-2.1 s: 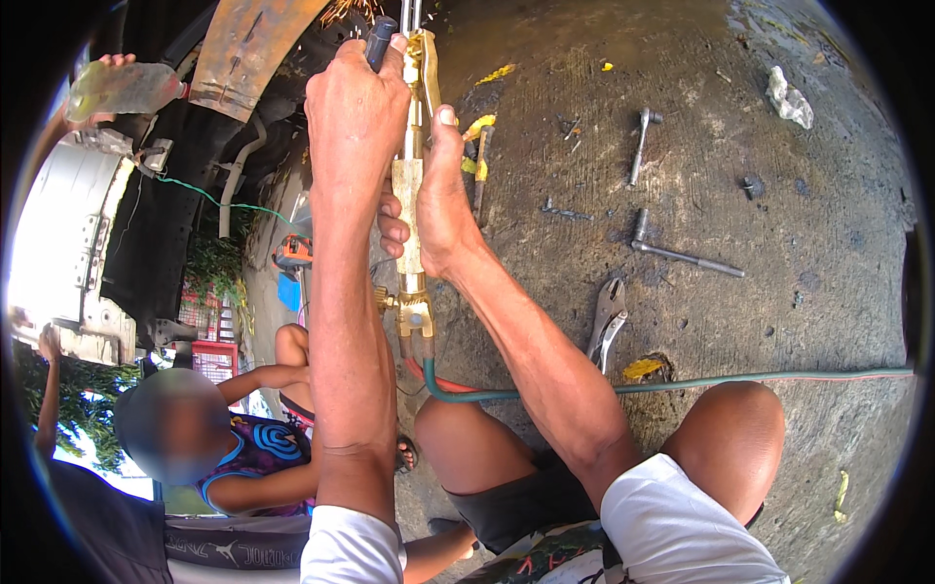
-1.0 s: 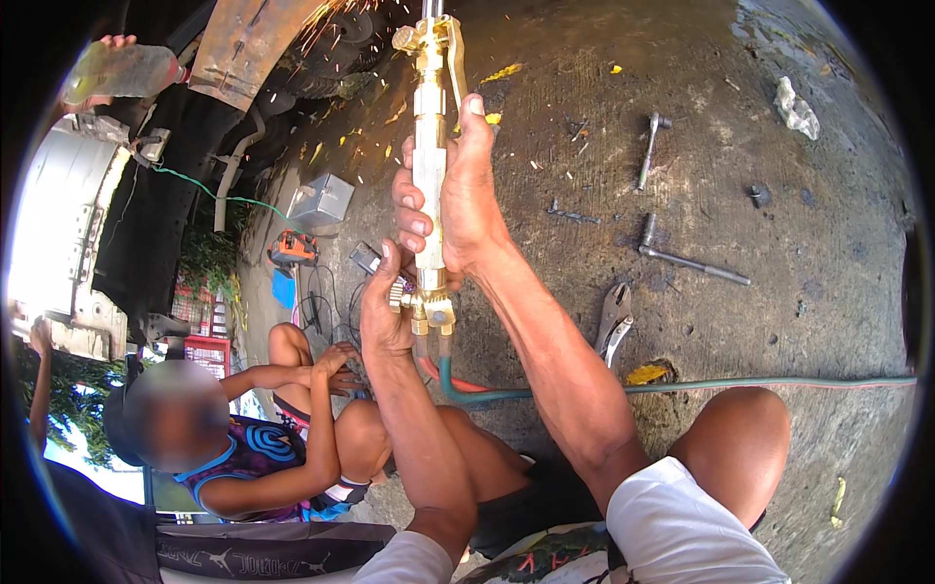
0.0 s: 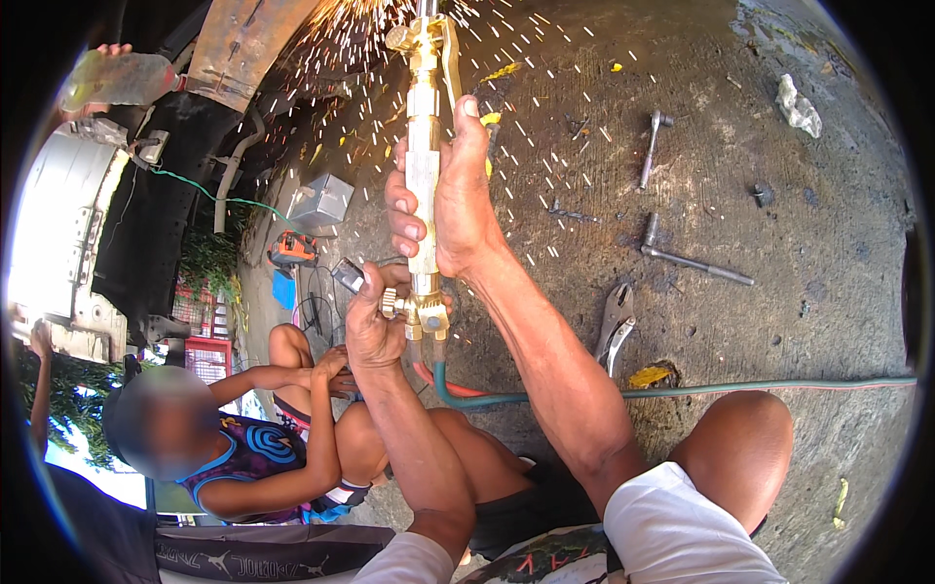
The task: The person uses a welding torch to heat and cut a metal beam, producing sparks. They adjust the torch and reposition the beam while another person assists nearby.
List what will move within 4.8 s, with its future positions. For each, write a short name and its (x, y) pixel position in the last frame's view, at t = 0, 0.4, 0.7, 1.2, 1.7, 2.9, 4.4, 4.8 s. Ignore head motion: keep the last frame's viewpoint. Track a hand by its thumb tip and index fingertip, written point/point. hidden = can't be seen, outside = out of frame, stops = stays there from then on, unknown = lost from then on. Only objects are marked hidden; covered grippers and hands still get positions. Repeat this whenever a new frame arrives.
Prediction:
left hand: (352, 267)/(414, 267) (350, 272)/(410, 272) (347, 273)/(406, 275) (344, 276)/(401, 277) (342, 279)/(400, 280) (332, 279)/(394, 275) (341, 289)/(403, 288) (337, 277)/(398, 273)

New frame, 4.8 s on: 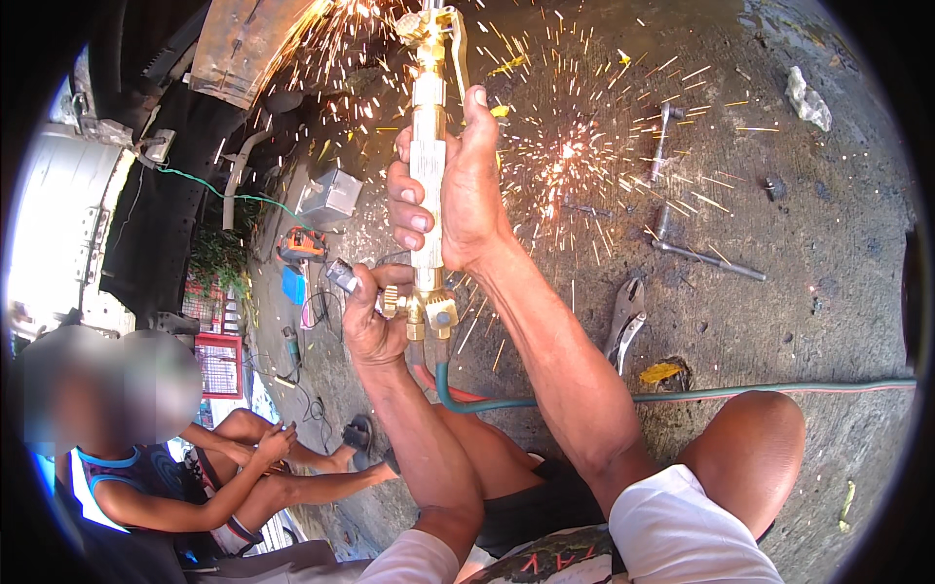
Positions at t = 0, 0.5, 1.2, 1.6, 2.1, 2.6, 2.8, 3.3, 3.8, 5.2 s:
left hand: (340, 270)/(401, 266) (339, 276)/(407, 277) (340, 276)/(409, 276) (342, 272)/(413, 273) (343, 274)/(409, 273) (341, 277)/(408, 275) (341, 275)/(403, 272) (338, 278)/(406, 276) (353, 271)/(419, 272) (348, 273)/(410, 273)

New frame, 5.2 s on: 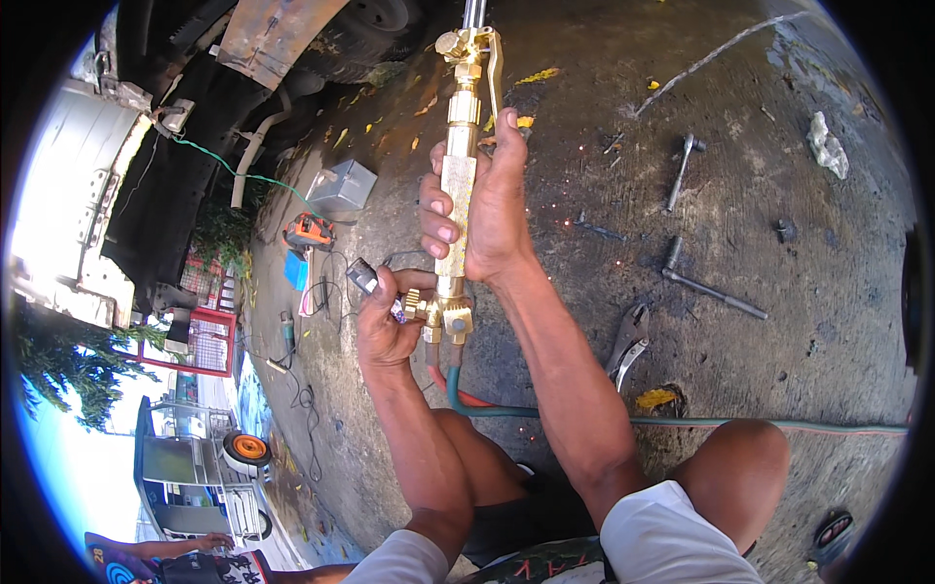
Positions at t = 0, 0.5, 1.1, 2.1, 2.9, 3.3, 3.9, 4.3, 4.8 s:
left hand: (364, 270)/(426, 276) (358, 272)/(422, 277) (347, 279)/(420, 279) (345, 276)/(414, 276) (351, 278)/(419, 280) stops

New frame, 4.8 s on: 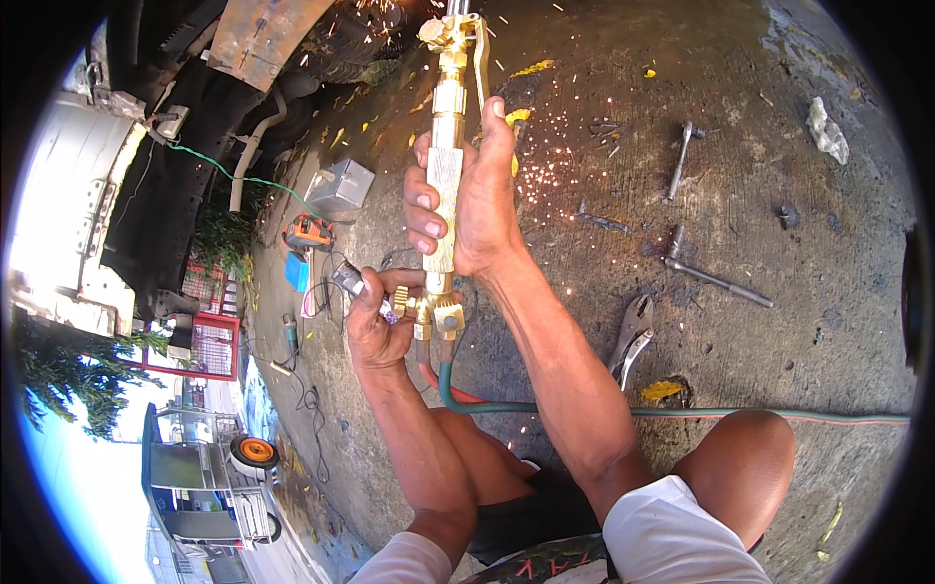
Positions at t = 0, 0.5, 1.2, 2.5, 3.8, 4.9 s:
right hand: (510, 101)/(427, 161) (509, 101)/(425, 161) (498, 101)/(420, 163) (498, 102)/(419, 161) (489, 100)/(414, 160) (487, 103)/(411, 163)

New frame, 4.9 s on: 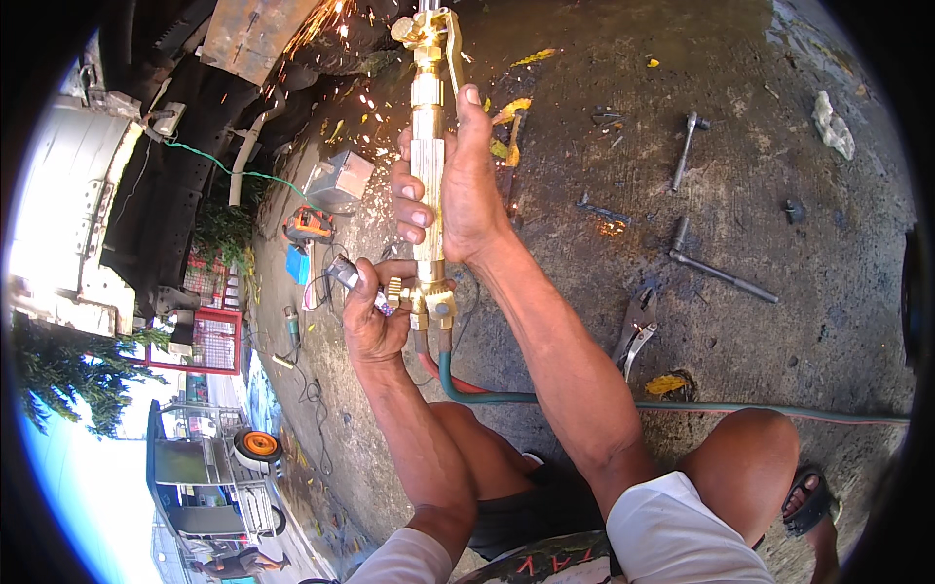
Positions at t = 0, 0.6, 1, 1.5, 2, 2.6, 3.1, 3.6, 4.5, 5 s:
right hand: (485, 91)/(408, 154) (475, 92)/(398, 156) (478, 87)/(403, 155) (472, 88)/(398, 155) (473, 90)/(399, 154) (469, 88)/(394, 153) (469, 87)/(398, 154) (470, 89)/(399, 154) (464, 87)/(394, 153) (460, 92)/(393, 156)

